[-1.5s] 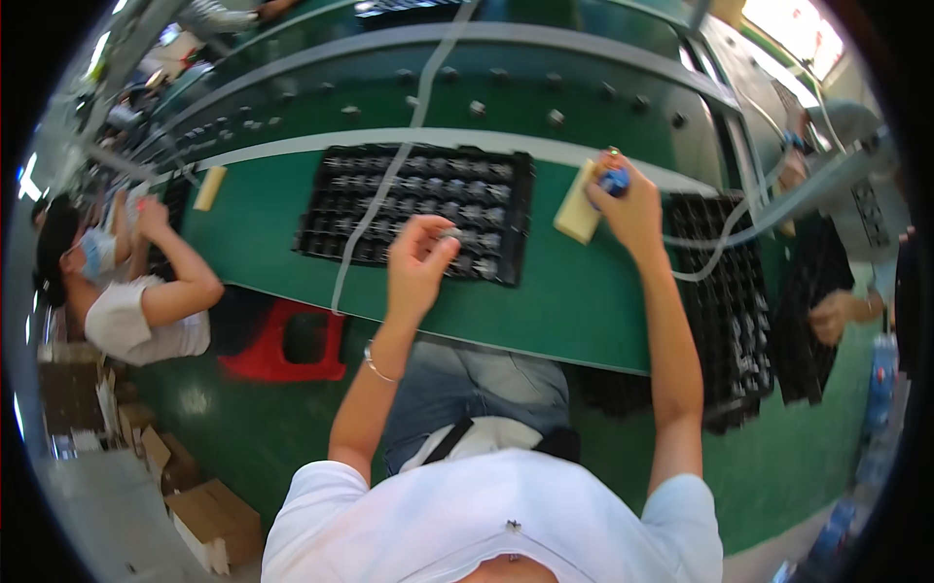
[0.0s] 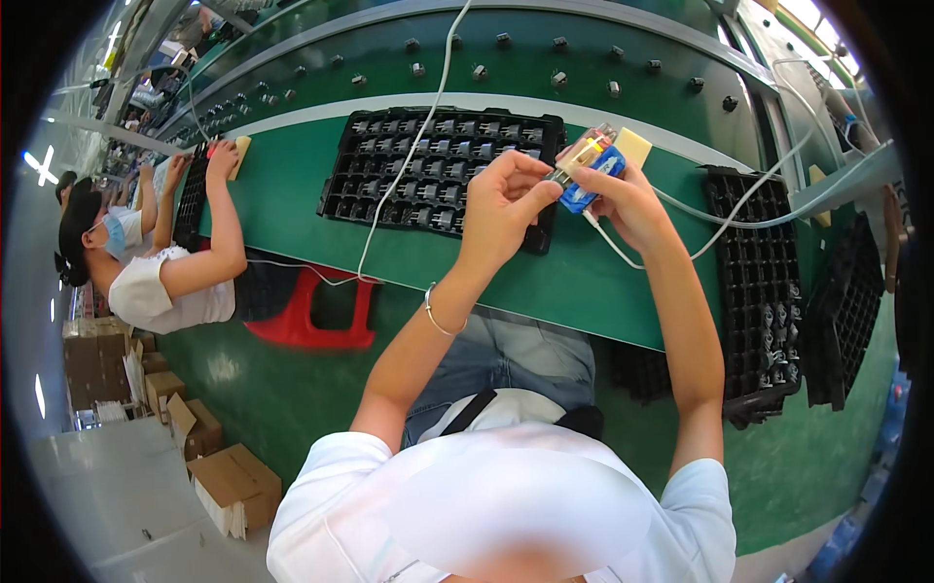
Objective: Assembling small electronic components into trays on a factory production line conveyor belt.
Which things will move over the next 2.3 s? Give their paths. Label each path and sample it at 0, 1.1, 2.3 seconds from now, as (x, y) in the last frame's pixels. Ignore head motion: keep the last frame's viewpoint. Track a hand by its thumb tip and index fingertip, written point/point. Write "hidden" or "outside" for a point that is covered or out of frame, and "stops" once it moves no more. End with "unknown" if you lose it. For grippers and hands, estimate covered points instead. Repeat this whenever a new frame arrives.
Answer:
blue handheld tool with cable: (593, 173) (646, 159) (635, 90)
small metal component: hidden (486, 197) (502, 177)
left hand: (558, 184)/(545, 173) (495, 204)/(482, 190) (500, 183)/(493, 172)
right hand: (579, 174)/(572, 157) (627, 168)/(648, 148) (613, 93)/(621, 88)

